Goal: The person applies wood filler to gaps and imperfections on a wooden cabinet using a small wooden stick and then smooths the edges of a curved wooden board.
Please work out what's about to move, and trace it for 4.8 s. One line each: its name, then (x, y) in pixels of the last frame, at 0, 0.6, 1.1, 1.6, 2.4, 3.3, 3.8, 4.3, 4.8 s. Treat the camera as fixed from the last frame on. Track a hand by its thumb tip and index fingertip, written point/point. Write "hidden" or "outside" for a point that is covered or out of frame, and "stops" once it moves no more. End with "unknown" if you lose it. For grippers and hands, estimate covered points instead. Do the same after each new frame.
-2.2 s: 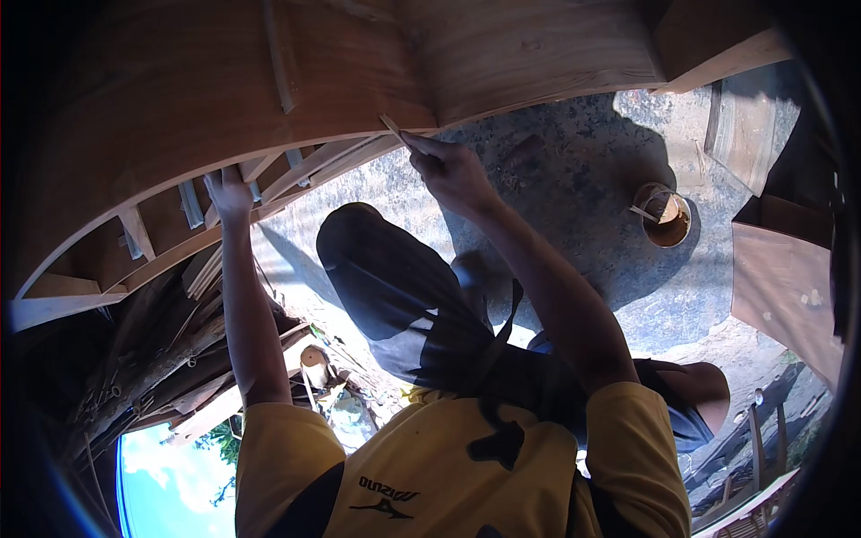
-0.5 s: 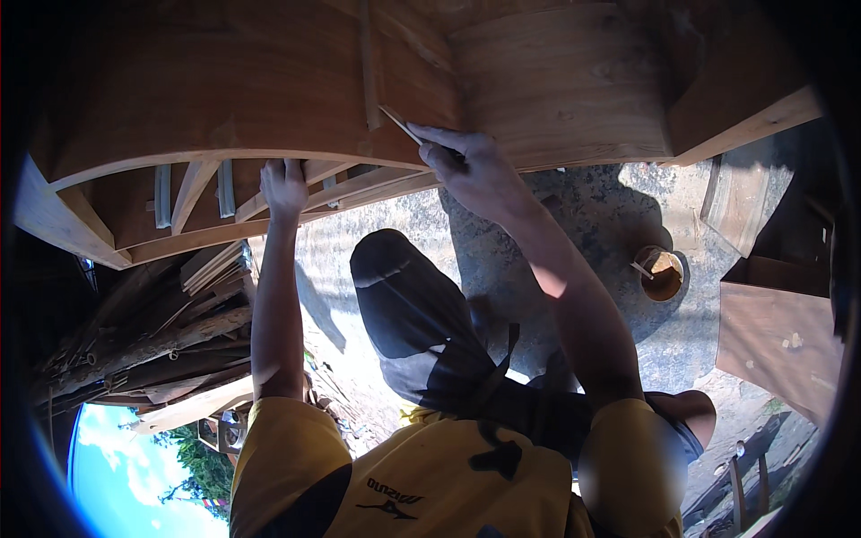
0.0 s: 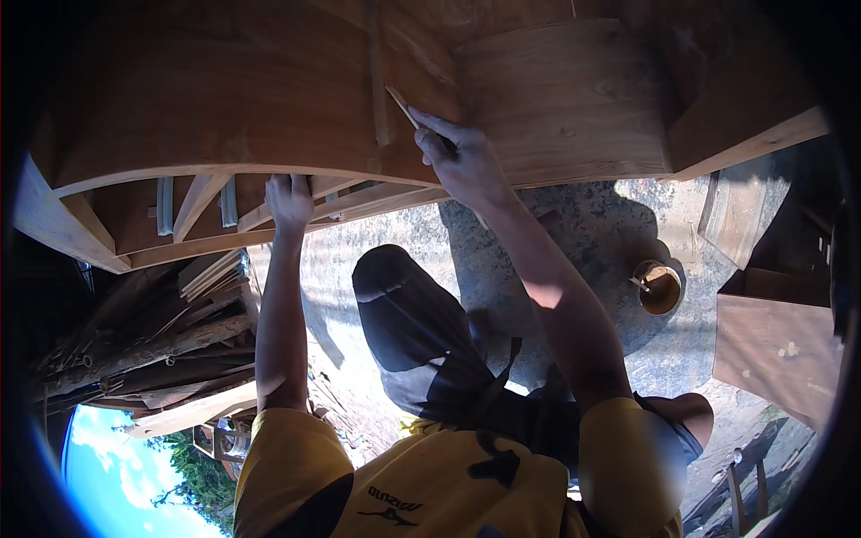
small flat wooden stick: (413, 120) (422, 113) (414, 70) (410, 62) (454, 95) (664, 290) (671, 308) (663, 309) (592, 215)
left hand: (299, 170)/(296, 157) (298, 172)/(296, 156) (303, 176)/(298, 160) (309, 180)/(302, 163) (309, 167)/(309, 159) (305, 154)/(314, 160) (313, 151)/(318, 158) (327, 146)/(331, 154) (329, 152)/(333, 169)
right hand: (423, 137)/(418, 111) (431, 132)/(416, 106) (422, 82)/(414, 69) (419, 75)/(408, 60) (467, 97)/(453, 91) (671, 291)/(671, 290) (674, 315)/(671, 313) (672, 314)/(674, 319) (600, 224)/(595, 201)

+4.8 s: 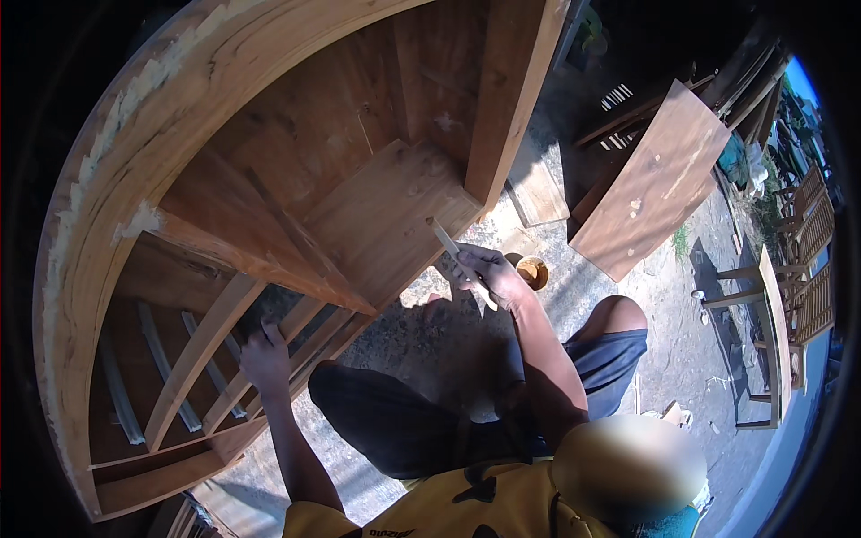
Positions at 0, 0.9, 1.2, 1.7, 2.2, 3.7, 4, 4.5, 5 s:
small flat wooden stick: (457, 256) (285, 203) (273, 209) (275, 197) (301, 207) (205, 223) (205, 210) (519, 230) (532, 280)
left hand: (267, 318)/(268, 339) (265, 335)/(252, 322) (265, 346)/(252, 335) (265, 345)/(255, 333) (260, 337)/(251, 322) (264, 314)/(250, 320) (266, 307)/(259, 313) (248, 309)/(236, 307) (257, 313)/(240, 310)
right hand: (465, 254)/(453, 249) (293, 210)/(284, 204) (285, 215)/(274, 207) (285, 202)/(273, 199) (313, 216)/(296, 204) (235, 232)/(203, 211) (246, 219)/(214, 205) (527, 224)/(522, 223) (536, 273)/(538, 274)

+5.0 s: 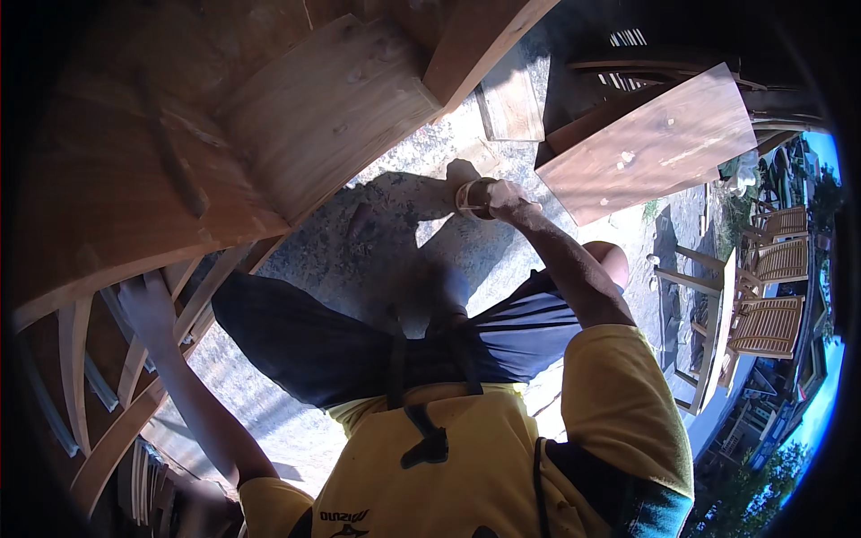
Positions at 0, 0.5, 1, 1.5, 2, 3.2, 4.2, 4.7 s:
small flat wooden stick: (486, 200) (504, 202) (461, 163) hidden hidden hidden hidden (76, 259)
left hand: (145, 257)/(131, 252) (145, 254)/(132, 251) (151, 256)/(146, 265) (154, 255)/(143, 252) (155, 262)/(138, 255) (153, 256)/(134, 250) (155, 260)/(137, 252) (149, 258)/(131, 248)
right hand: (493, 195)/(494, 195) (512, 199)/(506, 204) (474, 166)/(459, 160) unknown

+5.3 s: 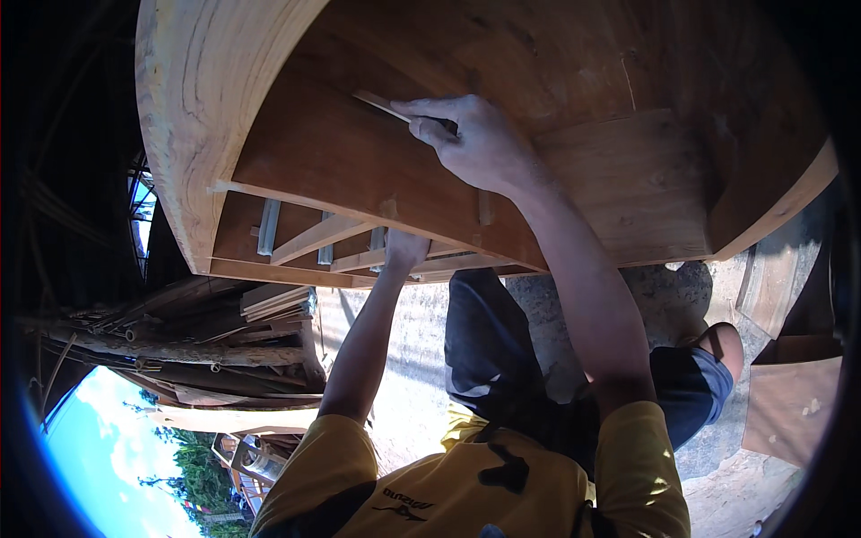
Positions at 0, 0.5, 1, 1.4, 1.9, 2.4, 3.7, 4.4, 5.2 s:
small flat wooden stick: (396, 110) (393, 99) (683, 279) (712, 364) (704, 370) (717, 385) (568, 266) (564, 267) (616, 262)
left hand: (428, 224)/(424, 205) (430, 224)/(427, 200) (425, 212)/(421, 194) (420, 206)/(408, 191) (433, 207)/(431, 212) (431, 210)/(427, 206) (439, 205)/(441, 208) stops
right hand: (414, 124)/(396, 102) (422, 103)/(400, 92) (701, 288)/(693, 281) (723, 371)/(722, 372) (706, 375)/(707, 378) (724, 401)/(719, 392) (579, 277)/(573, 260) (571, 278)/(571, 259) (622, 273)/(606, 253)

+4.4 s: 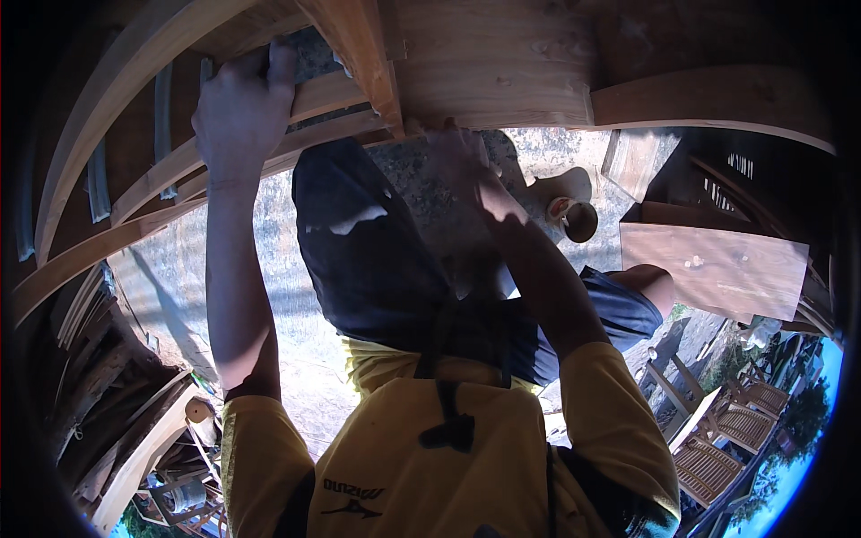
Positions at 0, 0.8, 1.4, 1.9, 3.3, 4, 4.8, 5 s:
small flat wooden stick: (424, 130) (491, 124) (510, 129) (515, 133) (514, 91) (449, 102) (417, 140) (423, 145)
right hand: (436, 143)/(430, 122) (498, 136)/(478, 114) (513, 159)/(514, 127) (519, 144)/(513, 123) (515, 101)/(508, 91) (442, 109)/(423, 108) (428, 165)/(424, 137) (436, 170)/(428, 143)

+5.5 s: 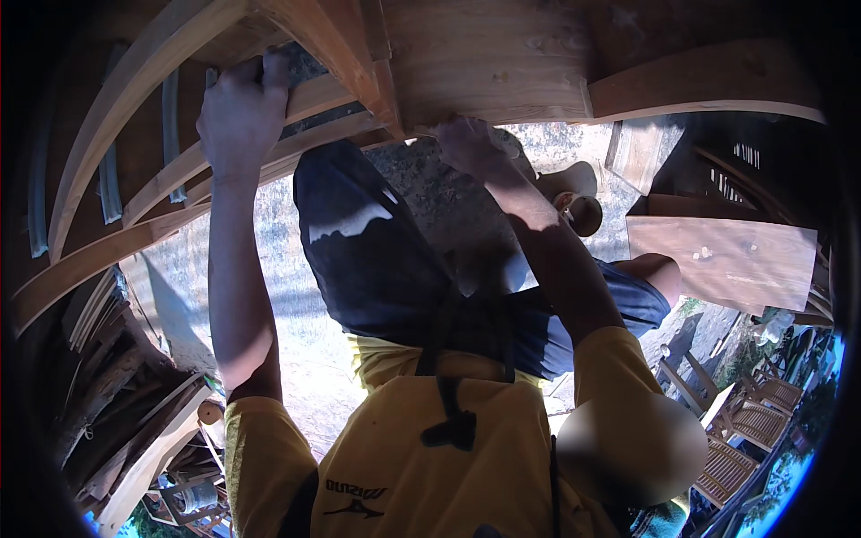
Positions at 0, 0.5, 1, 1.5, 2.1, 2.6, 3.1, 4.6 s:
small flat wooden stick: (430, 130) (423, 121) (482, 135) (564, 130) (785, 352) hidden hidden hidden
wooden cabinet with curved front: (350, 61) (350, 61) (350, 61) (350, 61) (350, 61) (347, 43) (344, 104) (349, 64)
left hand: (281, 48)/(273, 69) (272, 55)/(265, 73) (271, 60)/(257, 74) (277, 101)/(246, 83) (178, 280)/(201, 260) unknown
right hand: (446, 135)/(436, 128) (438, 130)/(437, 124) (490, 148)/(484, 124) (548, 133)/(550, 132) (799, 311)/(780, 303) unknown

